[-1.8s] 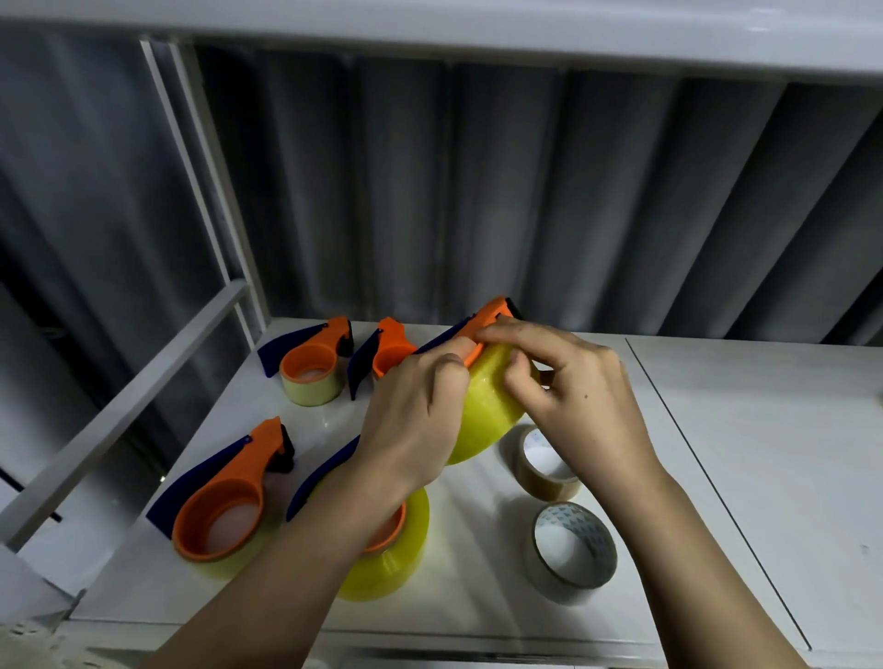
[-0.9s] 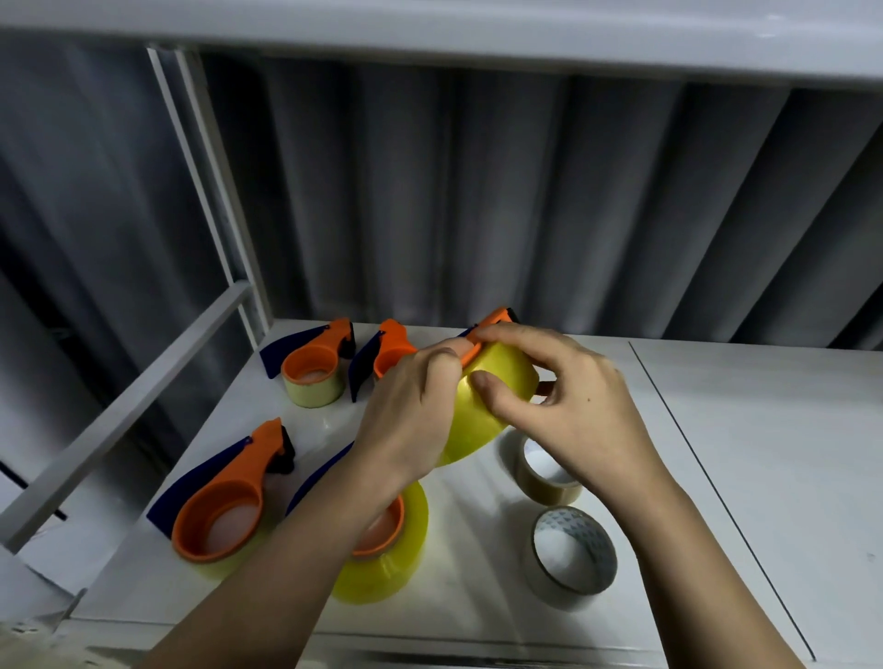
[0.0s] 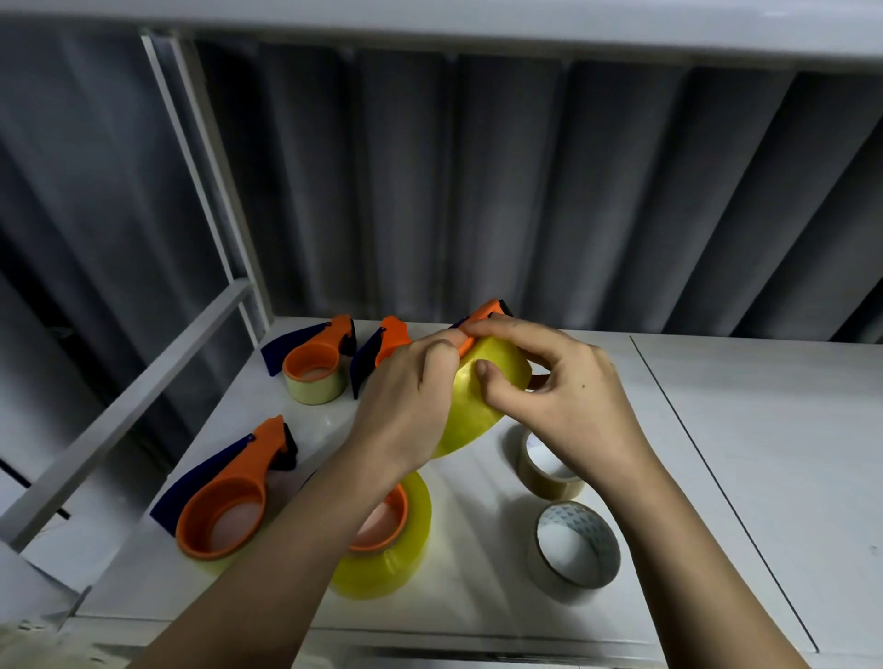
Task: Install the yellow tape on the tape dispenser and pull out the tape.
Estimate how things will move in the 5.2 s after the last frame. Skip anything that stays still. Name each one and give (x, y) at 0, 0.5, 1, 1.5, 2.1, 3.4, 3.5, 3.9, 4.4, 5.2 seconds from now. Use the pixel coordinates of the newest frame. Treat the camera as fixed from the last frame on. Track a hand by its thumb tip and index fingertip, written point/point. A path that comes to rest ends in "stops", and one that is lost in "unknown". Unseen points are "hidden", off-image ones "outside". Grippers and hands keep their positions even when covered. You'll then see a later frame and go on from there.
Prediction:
orange and blue tape dispenser with yellow tape roll: (472, 382) (469, 384) (469, 388) (470, 393) (476, 385) (450, 329) (449, 326) (433, 312) (427, 309) (437, 320)
left hand: (441, 340)/(475, 344) (440, 336)/(478, 340) (447, 341)/(485, 348) (451, 346)/(483, 356) (444, 345)/(478, 363) (439, 343)/(462, 352) (439, 342)/(460, 357) (442, 338)/(456, 350) (446, 338)/(454, 349) (450, 335)/(464, 360)
right hand: (484, 366)/(462, 320) (484, 361)/(462, 316) (488, 368)/(464, 320) (493, 376)/(463, 326) (521, 356)/(475, 311) (498, 343)/(494, 336) (477, 354)/(486, 345) (481, 352)/(485, 352) (470, 354)/(490, 355) (483, 339)/(503, 354)

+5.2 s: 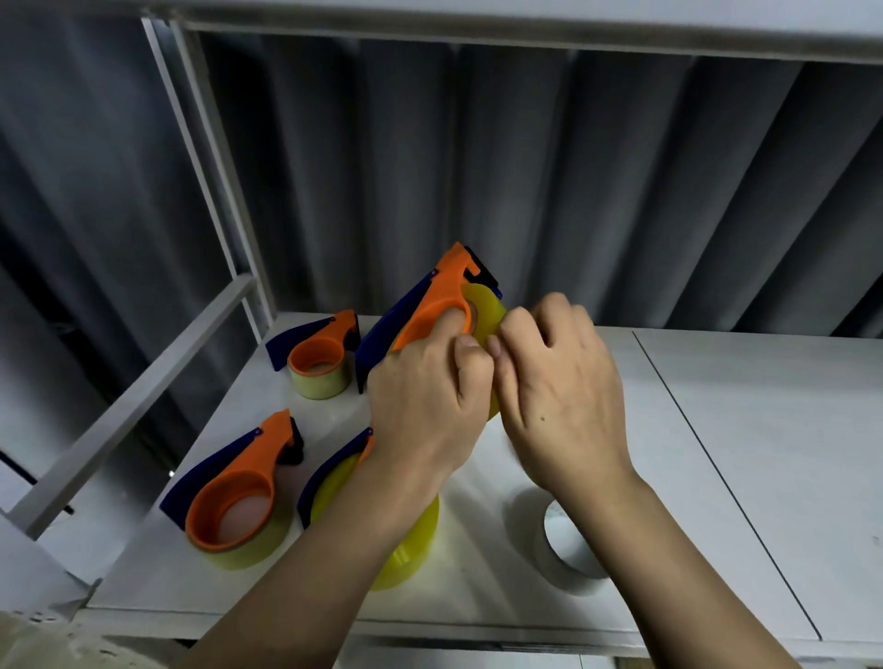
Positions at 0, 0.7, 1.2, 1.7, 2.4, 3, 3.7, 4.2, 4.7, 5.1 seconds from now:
orange and blue tape dispenser with yellow tape roll: (448, 312) (478, 362) (474, 374) (482, 378) (482, 376) (495, 344) (496, 381) (483, 398) (479, 404) (483, 422)
left hand: (463, 326)/(475, 352) (470, 331)/(461, 324) unknown
right hand: (495, 330)/(514, 345) (497, 322)/(506, 337) (516, 318)/(525, 332) (512, 325)/(492, 325) (504, 346)/(521, 323) (524, 336)/(519, 336) (550, 326)/(542, 333) (557, 326)/(559, 336) (557, 337)/(553, 340) (549, 355)/(534, 353)

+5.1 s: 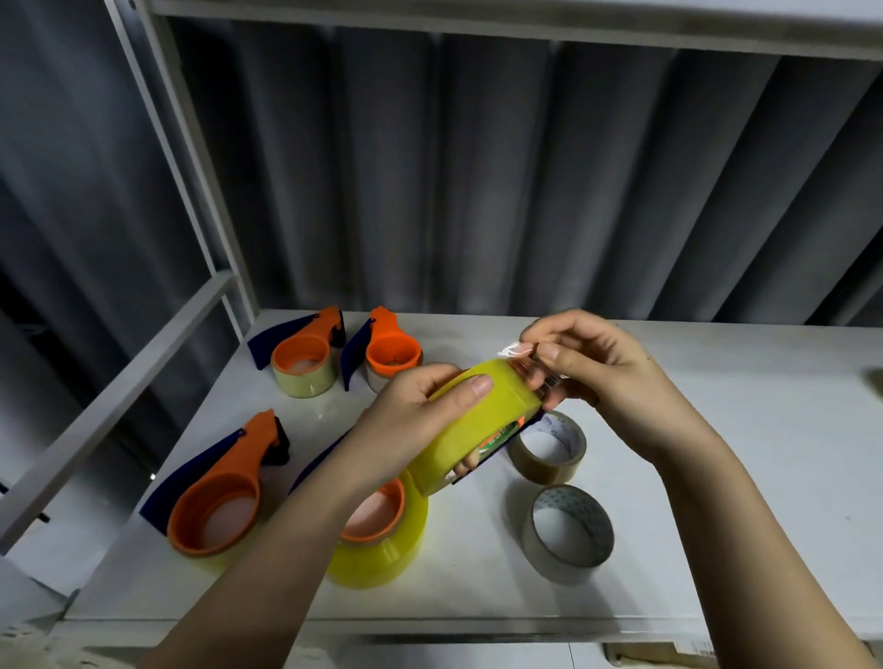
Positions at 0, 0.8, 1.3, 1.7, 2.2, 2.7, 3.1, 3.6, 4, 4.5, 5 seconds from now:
orange and blue tape dispenser with yellow tape roll: (472, 418) (477, 433) (484, 430) (465, 444) (471, 438) (474, 431) (474, 427) (474, 429) (467, 430) stops
left hand: (504, 376)/(479, 409) (485, 400)/(488, 415) (490, 404)/(488, 417) (488, 406)/(476, 426) (482, 364)/(470, 415) (487, 394)/(455, 430) (475, 398)/(451, 427) (467, 397)/(453, 421) (453, 391)/(447, 414) (455, 385)/(450, 411) (448, 383)/(454, 416)
right hand: (536, 349)/(522, 347) (498, 377)/(512, 350) (505, 378)/(519, 394) (497, 377)/(514, 398) (506, 362)/(522, 380) (547, 349)/(560, 365) (567, 341)/(572, 353) (592, 325)/(598, 338) (585, 344)/(562, 360) (590, 354)/(535, 363) (597, 361)/(540, 371)

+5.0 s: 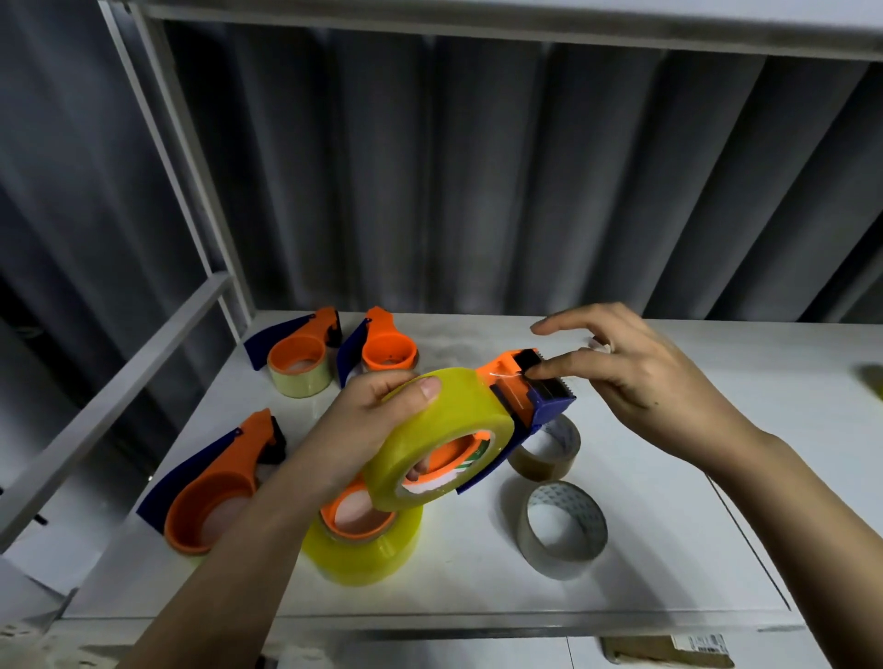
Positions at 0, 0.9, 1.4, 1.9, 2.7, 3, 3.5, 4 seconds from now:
orange and blue tape dispenser with yellow tape roll: (458, 426) (449, 426) (449, 429) (446, 433) (445, 425) (442, 415) (463, 420) (475, 462)
left hand: (440, 379)/(446, 412) (431, 373)/(431, 408) (435, 366)/(435, 405) (409, 373)/(414, 434) (406, 366)/(417, 422) (423, 362)/(424, 387) (473, 408)/(455, 414) (469, 465)/(488, 464)
right hand: (587, 357)/(531, 367) (563, 349)/(525, 349) (564, 345)/(560, 384) (576, 344)/(547, 387) (579, 360)/(552, 378) (578, 316)/(578, 293) (557, 313)/(569, 333) (521, 343)/(530, 352)

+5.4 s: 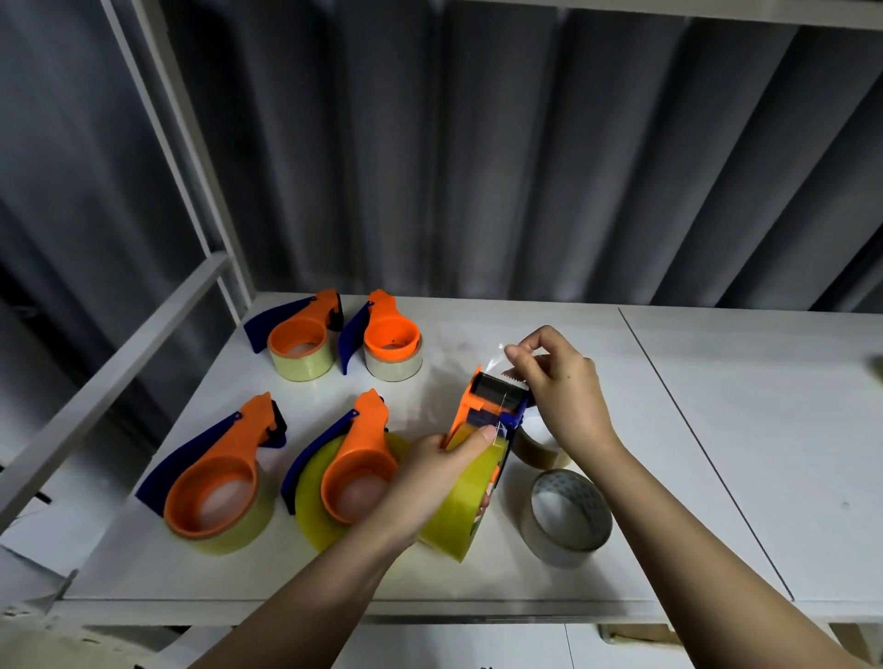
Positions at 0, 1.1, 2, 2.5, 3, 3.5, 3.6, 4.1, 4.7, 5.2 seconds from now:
orange and blue tape dispenser with yellow tape roll: (472, 469) (475, 472) (470, 481) (467, 485) (469, 485) (468, 490) stops
left hand: (494, 424)/(495, 457) (493, 436)/(495, 455) (498, 351)/(503, 366) (495, 355)/(490, 365) (488, 353)/(488, 363) (487, 364)/(488, 368) (488, 364)/(488, 368) (491, 353)/(487, 367) (485, 357)/(477, 365) (489, 350)/(487, 368)
right hand: (507, 344)/(519, 359) (521, 334)/(533, 349) (492, 339)/(513, 356) (504, 321)/(504, 346) (503, 349)/(505, 367) (504, 354)/(505, 364) (503, 355)/(503, 364) (503, 354)/(504, 360) (498, 344)/(499, 359) (493, 355)/(498, 364)

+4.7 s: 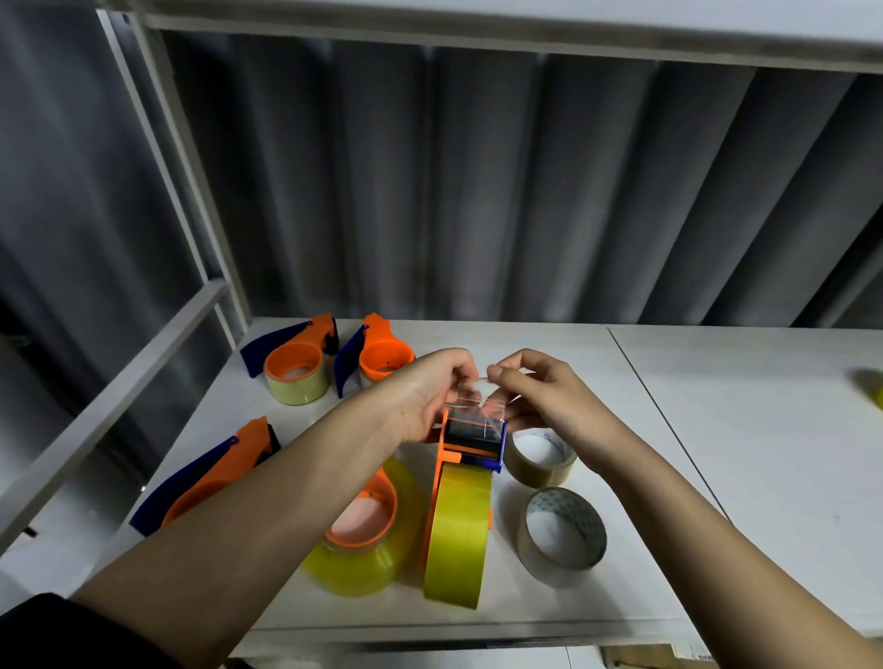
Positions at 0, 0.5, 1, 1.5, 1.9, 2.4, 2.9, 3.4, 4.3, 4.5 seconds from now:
left hand: (477, 378)/(469, 385) (481, 371)/(479, 388) (473, 374)/(475, 383) (471, 382)/(459, 389) (471, 386)/(469, 392) (466, 386)/(461, 392) (467, 387)/(461, 395) (466, 386)/(469, 394) (462, 388)/(457, 402) (464, 391)/(462, 405)
right hand: (489, 365)/(491, 379) (485, 375)/(490, 384) (483, 376)/(488, 383) (480, 387)/(484, 389) (485, 379)/(485, 390) (478, 375)/(480, 388) (479, 390)/(474, 395) (488, 380)/(479, 398) (474, 395)/(474, 405) (474, 399)/(473, 407)

